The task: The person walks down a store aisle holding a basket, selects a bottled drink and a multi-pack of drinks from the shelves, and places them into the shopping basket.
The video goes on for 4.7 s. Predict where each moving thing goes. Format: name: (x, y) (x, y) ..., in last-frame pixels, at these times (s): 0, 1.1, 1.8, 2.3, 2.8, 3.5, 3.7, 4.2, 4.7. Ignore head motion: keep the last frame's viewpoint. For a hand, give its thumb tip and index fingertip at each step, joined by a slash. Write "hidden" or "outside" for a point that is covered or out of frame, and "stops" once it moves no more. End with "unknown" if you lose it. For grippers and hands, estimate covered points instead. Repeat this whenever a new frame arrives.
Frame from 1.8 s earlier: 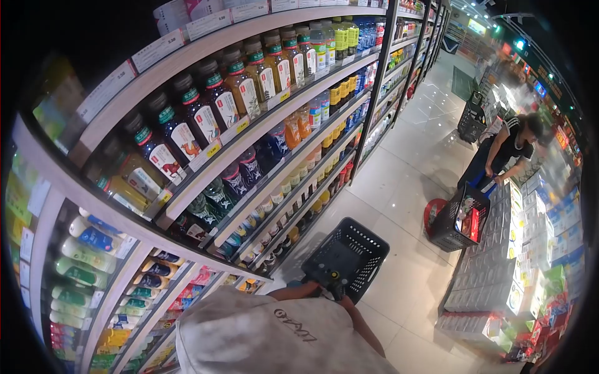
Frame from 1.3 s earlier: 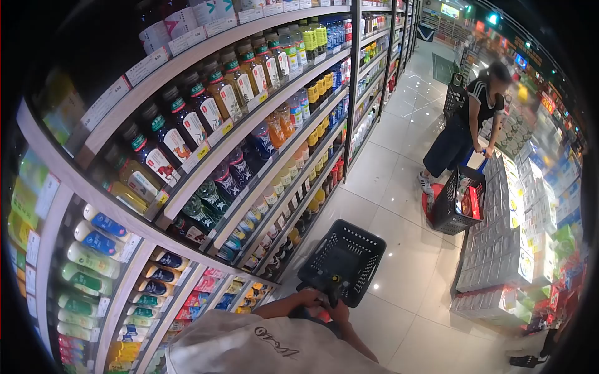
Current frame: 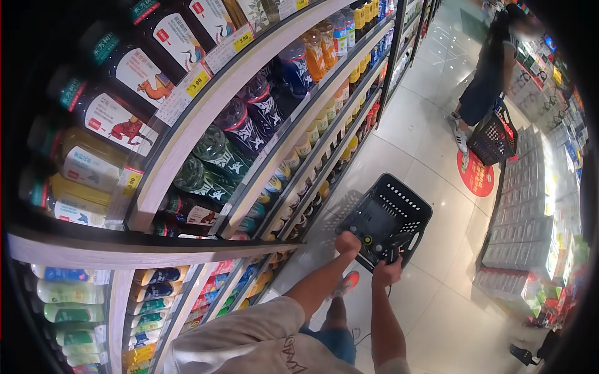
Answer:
black plastic shopping basket: (387, 220) (386, 218) (388, 215) (389, 214) (396, 200) (405, 203) (405, 200) (404, 185) (406, 167)
black handheld barcode scanner: (392, 253) (394, 249) (400, 239) (403, 237) (411, 227) (405, 225) (404, 221) (405, 208) (408, 193)
left hand: (355, 238)/(353, 238) (356, 235)/(354, 235) (361, 231)/(358, 230) (364, 229)/(360, 228) (371, 225)/(371, 227) (363, 217)/(364, 218) (365, 214)/(364, 215) (367, 200)/(367, 202) (375, 183)/(377, 183)
right hand: (386, 263)/(398, 257) (388, 258)/(394, 257) (393, 251)/(399, 252) (396, 249)/(402, 249) (408, 240)/(414, 239) (400, 237)/(407, 237) (401, 234)/(406, 234) (401, 220)/(406, 222) (404, 203)/(409, 205)

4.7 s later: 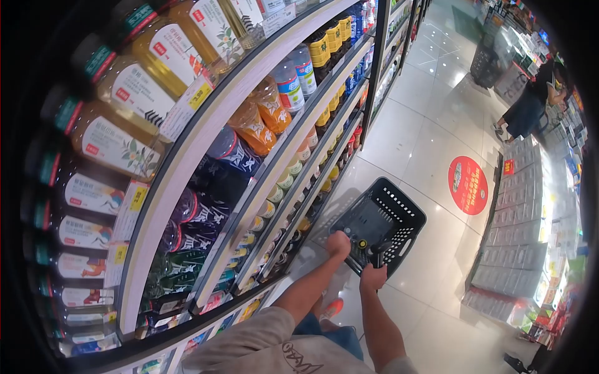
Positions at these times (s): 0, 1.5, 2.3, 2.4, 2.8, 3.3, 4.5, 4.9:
black plastic shopping basket: (379, 224) (398, 190) (405, 177) (405, 174) (404, 165) (409, 155) (419, 133) (425, 126)
black handheld barcode scanner: (377, 255) (399, 213) (403, 199) (404, 197) (404, 190) (412, 179) (426, 152) (428, 141)
left hand: (345, 240)/(347, 241) (364, 203)/(366, 204) (370, 187)/(373, 187) (371, 185)/(373, 185) (374, 175)/(376, 176) (382, 165)/(385, 164) (396, 139)/(397, 139) (398, 131)/(399, 132)
right hand: (372, 267)/(377, 267) (395, 224)/(400, 225) (398, 209)/(404, 212) (399, 207)/(405, 210) (399, 197)/(406, 201) (409, 184)/(415, 188) (422, 157)/(429, 162) (425, 145)/(430, 150)

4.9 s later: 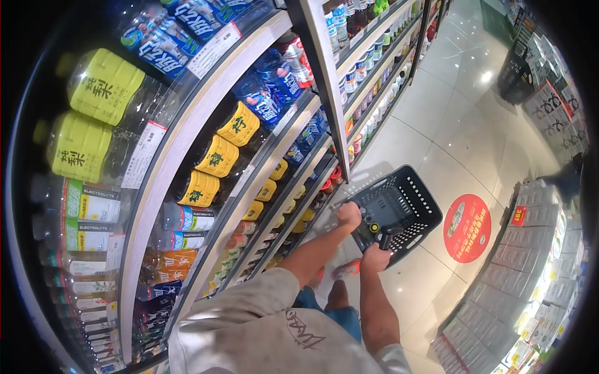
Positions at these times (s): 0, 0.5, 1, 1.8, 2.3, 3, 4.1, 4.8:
black plastic shopping basket: (393, 212) (402, 206) (412, 189) (422, 170) (424, 160) (430, 152) (448, 134) (443, 115)
black handheld barcode scanner: (387, 237) (392, 229) (410, 219) (429, 200) (436, 188) (440, 182) (442, 159) (442, 137)
left hand: (356, 214)/(357, 214) (363, 204)/(364, 206) (377, 193)/(381, 194) (394, 178)/(395, 179) (398, 170)/(401, 172) (403, 161)/(405, 163) (410, 137)/(412, 138) (412, 119)/(414, 120)
right hand: (378, 247)/(385, 249) (386, 236)/(392, 241) (403, 226)/(410, 229) (421, 209)/(426, 213) (427, 198)/(431, 202) (433, 188)/(438, 192) (438, 163)/(441, 167) (439, 141)/(444, 146)

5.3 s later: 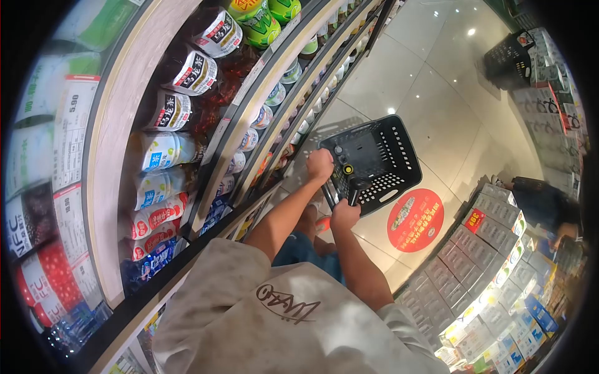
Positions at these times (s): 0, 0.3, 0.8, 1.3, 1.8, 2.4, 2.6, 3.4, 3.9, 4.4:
black handheld barcode scanner: (354, 193) (353, 194) (401, 217) (391, 169) (413, 178) (429, 188) (431, 188) (426, 202) stops
oolong tea bottle with white cap and label: (199, 75) (199, 75) (199, 75) (199, 75) (196, 78) (199, 77) (217, 94) (364, 237) (383, 245) (399, 233)
left hand: (328, 163)/(331, 161) (325, 162)/(328, 161) (321, 178)/(323, 175) (334, 173)/(333, 169) (203, 61)/(178, 77) (233, 67)/(191, 71) (250, 86)/(205, 71) (352, 235)/(343, 219) (367, 246)/(363, 231) (387, 229)/(378, 239)
right hand: (345, 201)/(354, 203) (348, 208)/(352, 207) (389, 235)/(390, 234) (387, 198)/(390, 195) (409, 209)/(412, 206) (423, 213)/(427, 210) (425, 213)/(430, 210) (407, 245)/(418, 233) (413, 231)/(417, 227) (419, 213)/(418, 216)

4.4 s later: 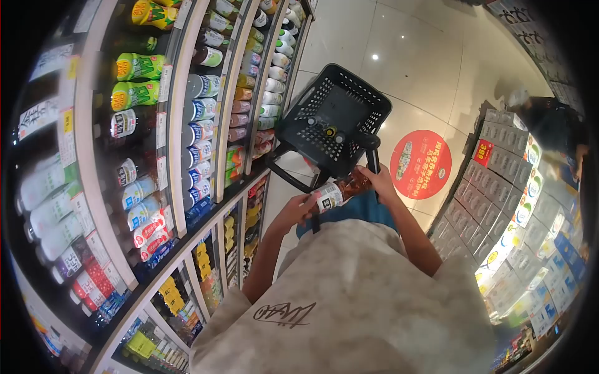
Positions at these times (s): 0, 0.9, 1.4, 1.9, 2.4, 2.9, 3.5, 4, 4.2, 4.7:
black plastic shopping basket: (334, 119) (334, 119) (334, 119) (334, 119) (319, 119) (321, 119) (322, 120) (322, 113) (321, 109) (328, 98)
black handheld barcode scanner: (371, 151) (367, 161) (367, 164) (352, 168) (322, 167) (310, 160) (313, 157) (316, 148) (317, 144) (322, 132)
oolong tea bottle with white cap and label: (334, 194) (343, 133) (346, 129) (323, 117) (323, 117) (321, 123) (317, 123) (315, 118) (316, 115) (320, 105)
left hand: (316, 194)/(316, 204) (347, 137)/(338, 136) (350, 137)/(347, 136) (334, 132)/(336, 133) (281, 148)/(279, 149) (279, 152)/(274, 148) (281, 148)/(280, 146) (281, 139)/(282, 138) (281, 133)/(283, 133) (286, 119)/(287, 120)
right hand: (361, 168)/(364, 171) (358, 173)/(357, 178) (360, 174)/(359, 177) (345, 183)/(346, 184) (317, 186)/(321, 185) (305, 170)/(315, 167) (308, 169)/(319, 166) (309, 158)/(319, 158) (309, 153)/(319, 154) (314, 139)/(327, 142)

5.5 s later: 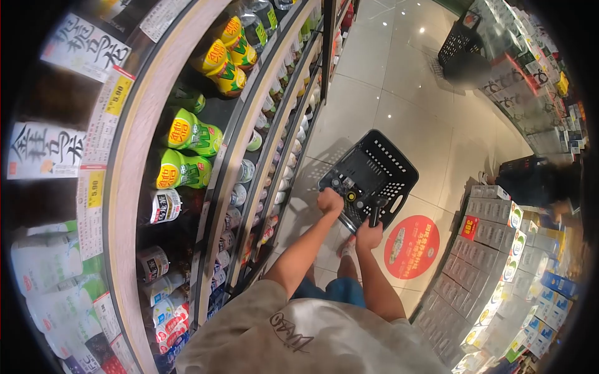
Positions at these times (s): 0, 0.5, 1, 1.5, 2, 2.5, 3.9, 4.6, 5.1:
black plastic shopping basket: (370, 179) (373, 172) (377, 163) (379, 157) (380, 156) (385, 142) (389, 129) (388, 121) (389, 112)
black handheld barcode scanner: (376, 210) (384, 197) (389, 186) (396, 174) (398, 172) (404, 161) (405, 144) (409, 133) (411, 122)
oolong tea bottle with white cap and label: (349, 184) (353, 178) (358, 173) (361, 166) (360, 165) (366, 152) (369, 143) (370, 136) (371, 128)
left hand: (335, 196)/(334, 196) (342, 186)/(343, 185) (348, 173)/(345, 172) (356, 163)/(350, 162) (357, 162)/(352, 162) (362, 155)/(360, 156) (366, 139)/(360, 139) (366, 129)/(362, 129) (370, 117)/(364, 118)
right hand: (368, 219)/(375, 222) (377, 208)/(382, 210) (382, 196)/(387, 200) (389, 184)/(393, 189) (391, 182)/(395, 187) (400, 171)/(404, 175) (403, 153)/(407, 157) (406, 141)/(410, 146) (407, 130)/(411, 135)

